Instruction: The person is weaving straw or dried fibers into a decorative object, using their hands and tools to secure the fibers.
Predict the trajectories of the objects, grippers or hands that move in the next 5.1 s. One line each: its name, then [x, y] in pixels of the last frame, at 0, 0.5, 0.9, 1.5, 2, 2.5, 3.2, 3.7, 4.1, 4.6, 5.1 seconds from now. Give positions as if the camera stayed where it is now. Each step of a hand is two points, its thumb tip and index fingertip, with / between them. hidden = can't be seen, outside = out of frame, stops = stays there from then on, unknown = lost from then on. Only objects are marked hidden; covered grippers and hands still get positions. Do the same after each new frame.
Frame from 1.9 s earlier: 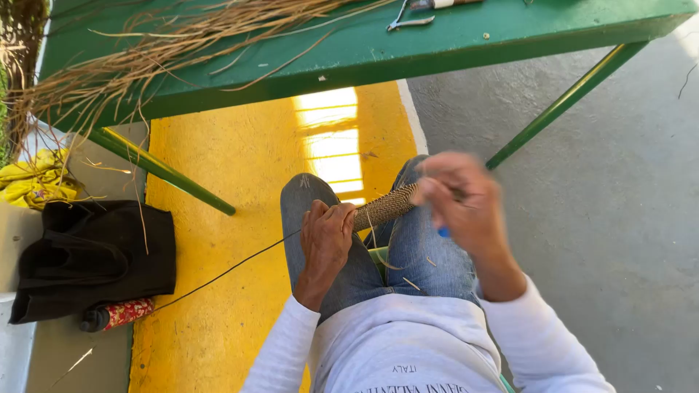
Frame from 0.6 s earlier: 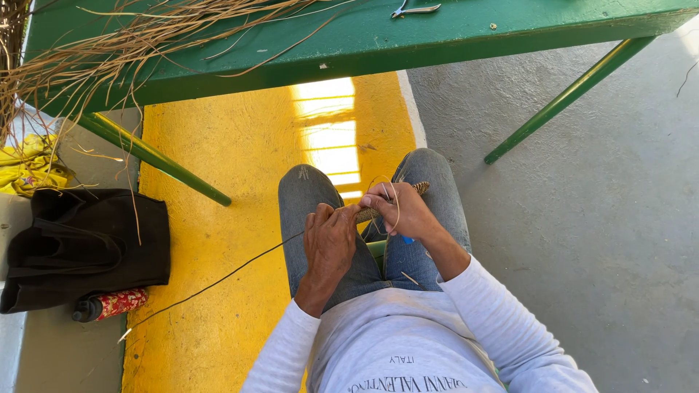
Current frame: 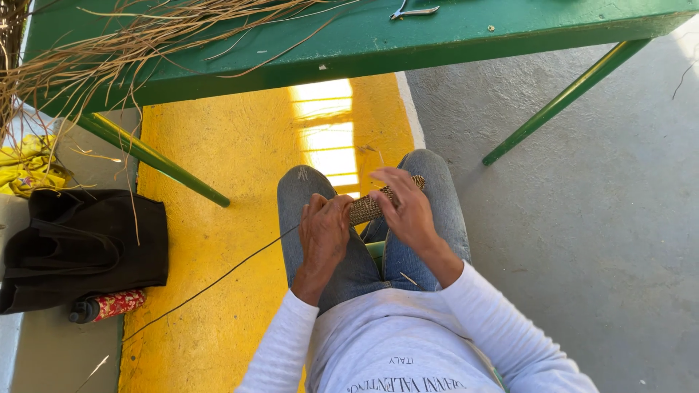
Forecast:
blue-handled knife: hidden hidden hidden [506, 256] hidden hidden hidden hidden hidden hidden [428, 239]
light straw weaving strand: [380, 158] [388, 174] [396, 190] [413, 223] [396, 204] [397, 203] [385, 201] [369, 204] [354, 207] [359, 214] [383, 236]
right hand: [367, 201]/[365, 188] [359, 206]/[361, 197] [359, 215]/[359, 203] [477, 224]/[475, 223] [368, 183]/[366, 177] [366, 191]/[363, 188] [363, 193]/[361, 187] [358, 204]/[359, 196] [359, 219]/[359, 204] [372, 227]/[369, 219] [417, 196]/[433, 164]

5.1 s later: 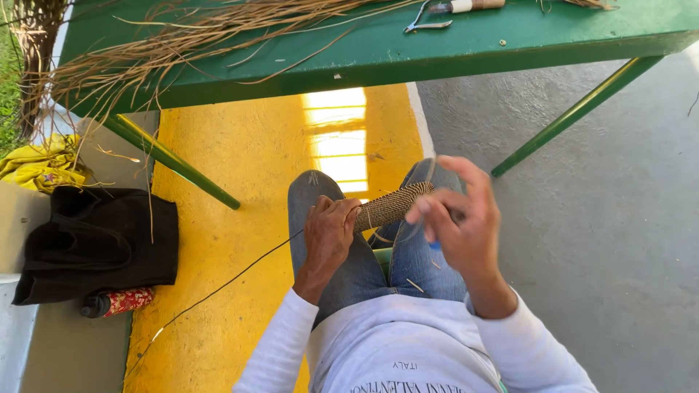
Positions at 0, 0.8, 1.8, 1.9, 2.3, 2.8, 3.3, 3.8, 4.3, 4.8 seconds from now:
blue-handled knife: [436, 242] hidden [410, 246] [410, 245] [408, 242] hidden hidden hidden hidden hidden
light straw weaving strand: [391, 238] [399, 205] [398, 208] [397, 208] [395, 205] [384, 180] [372, 197] [359, 215] [392, 247] [393, 212]
left hand: [362, 211]/[361, 204] [359, 220]/[358, 207] [360, 222]/[358, 213] [360, 221]/[358, 212] [361, 222]/[358, 214] [356, 210]/[352, 203] [353, 207]/[350, 201] [353, 207]/[349, 203] [355, 209]/[352, 203] [356, 222]/[352, 215]
right hand: [426, 200]/[443, 169] [378, 188]/[376, 184] [369, 204]/[365, 209] [368, 204]/[367, 210] [368, 203]/[366, 211] [381, 195]/[380, 185] [361, 212]/[361, 202] [369, 227]/[362, 220] [411, 216]/[421, 192] [370, 197]/[369, 191]

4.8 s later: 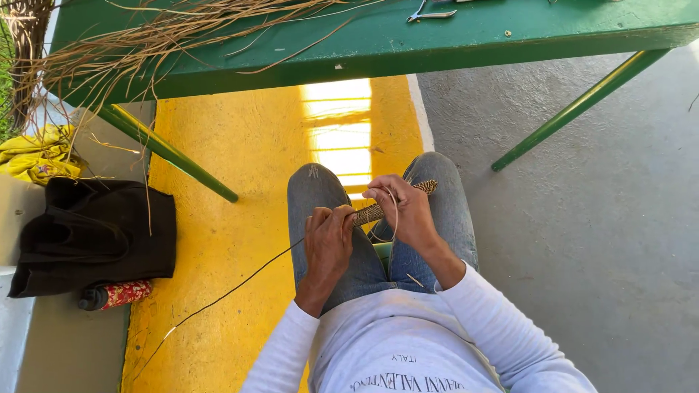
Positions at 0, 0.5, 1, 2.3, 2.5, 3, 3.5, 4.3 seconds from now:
light straw weaving strand: [394, 207] [390, 212] [393, 207] [359, 208] [367, 230] [376, 205] [378, 202] [380, 208]
left hand: [357, 218]/[353, 211] [359, 220]/[356, 214] [358, 220]/[355, 213] [352, 205]/[348, 201] [350, 201]/[345, 200] [345, 209]/[347, 193] [348, 215]/[348, 206] [352, 220]/[351, 212]
right hand: [371, 192]/[370, 187] [369, 199]/[367, 199] [365, 200]/[359, 206] [364, 227]/[360, 218] [386, 273]/[376, 265] [380, 185]/[375, 177] [361, 188]/[359, 185] [357, 203]/[355, 211]

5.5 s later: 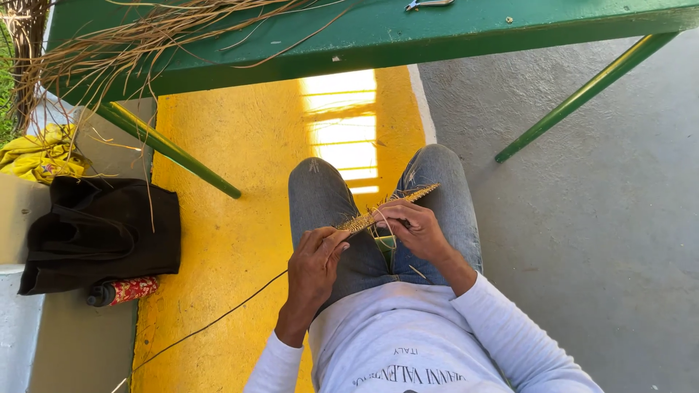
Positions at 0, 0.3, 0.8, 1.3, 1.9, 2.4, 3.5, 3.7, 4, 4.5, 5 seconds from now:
light straw weaving strand: [388, 225] [387, 223] [386, 222] [385, 219] [382, 224] [383, 211] [346, 180] [350, 173] [343, 171] [334, 172] hidden
left hand: [347, 246]/[346, 231] [347, 241]/[342, 232] [343, 238]/[326, 236] [341, 234]/[326, 242] [352, 239]/[339, 231] [346, 232]/[338, 228] [347, 203]/[343, 201] [346, 204]/[344, 199] [342, 207]/[356, 188] [341, 196]/[348, 184] [343, 202]/[351, 188]
right hand: [383, 222]/[378, 215] [372, 227]/[366, 218] [373, 225]/[365, 219] [370, 222]/[364, 215] [363, 226]/[359, 219] [372, 216]/[369, 208] [360, 203]/[362, 195] [355, 189]/[354, 184] [344, 183]/[344, 181] [350, 202]/[350, 191] [355, 209]/[346, 200]

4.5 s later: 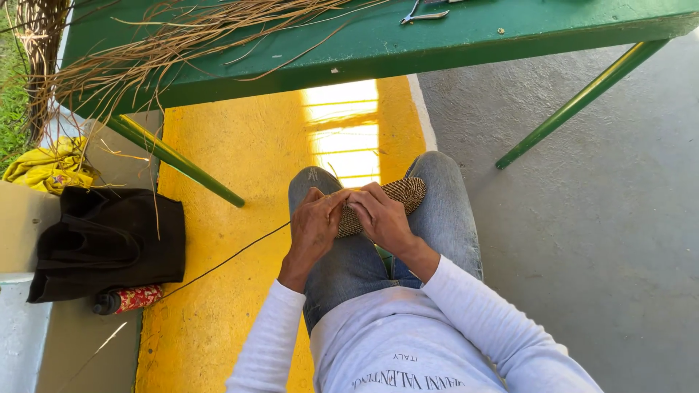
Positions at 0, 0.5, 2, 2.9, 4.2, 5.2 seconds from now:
woven oblong straw piece: [375, 207] [373, 209] [368, 217] [368, 212] [369, 212] [367, 221]
light straw weaving strand: [335, 178] hidden [375, 209] [349, 190] [357, 218] [363, 223]
left hand: [343, 202]/[349, 189] [345, 207]/[352, 194] [348, 223]/[346, 208] [347, 213]/[345, 206] [342, 213]/[349, 197] [341, 229]/[343, 215]
right hand: [351, 207]/[351, 197] [356, 214]/[347, 205] [360, 194]/[359, 190] [361, 221]/[360, 212] [365, 220]/[369, 214] [371, 195]/[363, 190]

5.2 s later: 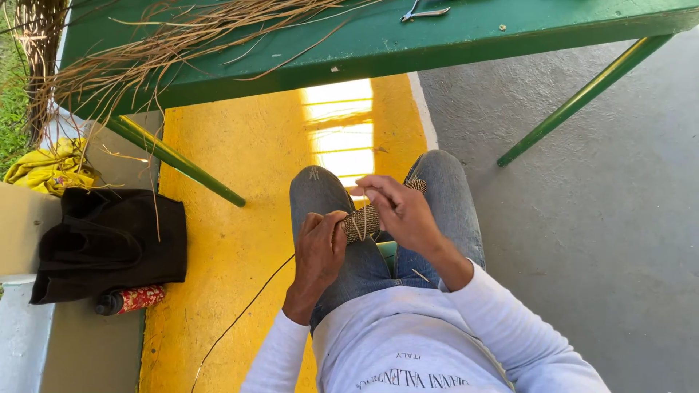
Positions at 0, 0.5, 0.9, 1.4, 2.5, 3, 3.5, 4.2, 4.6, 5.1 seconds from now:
woven oblong straw piece: [368, 219] [367, 224] [367, 224] [370, 225] [374, 208] [372, 190] [372, 196] stops
blue-handled knife: hidden hidden hidden hidden [414, 277] [374, 238] [380, 257] [373, 236] stops
light straw weaving strand: [364, 222] [376, 214] [377, 215] [372, 219] hidden hidden hidden hidden hidden hidden
left hand: [342, 227]/[343, 214] [349, 231]/[345, 211] [349, 232]/[345, 213] [353, 235]/[349, 224] [350, 217]/[344, 216] [353, 219]/[347, 220] [357, 226]/[352, 227] [363, 224]/[355, 226] stops
right hand: [372, 193]/[363, 188] [361, 200]/[358, 196] [361, 204]/[359, 199] [357, 212]/[358, 217] [399, 276]/[400, 244] [376, 245]/[365, 223] [381, 245]/[366, 234] [380, 241]/[367, 223] stops

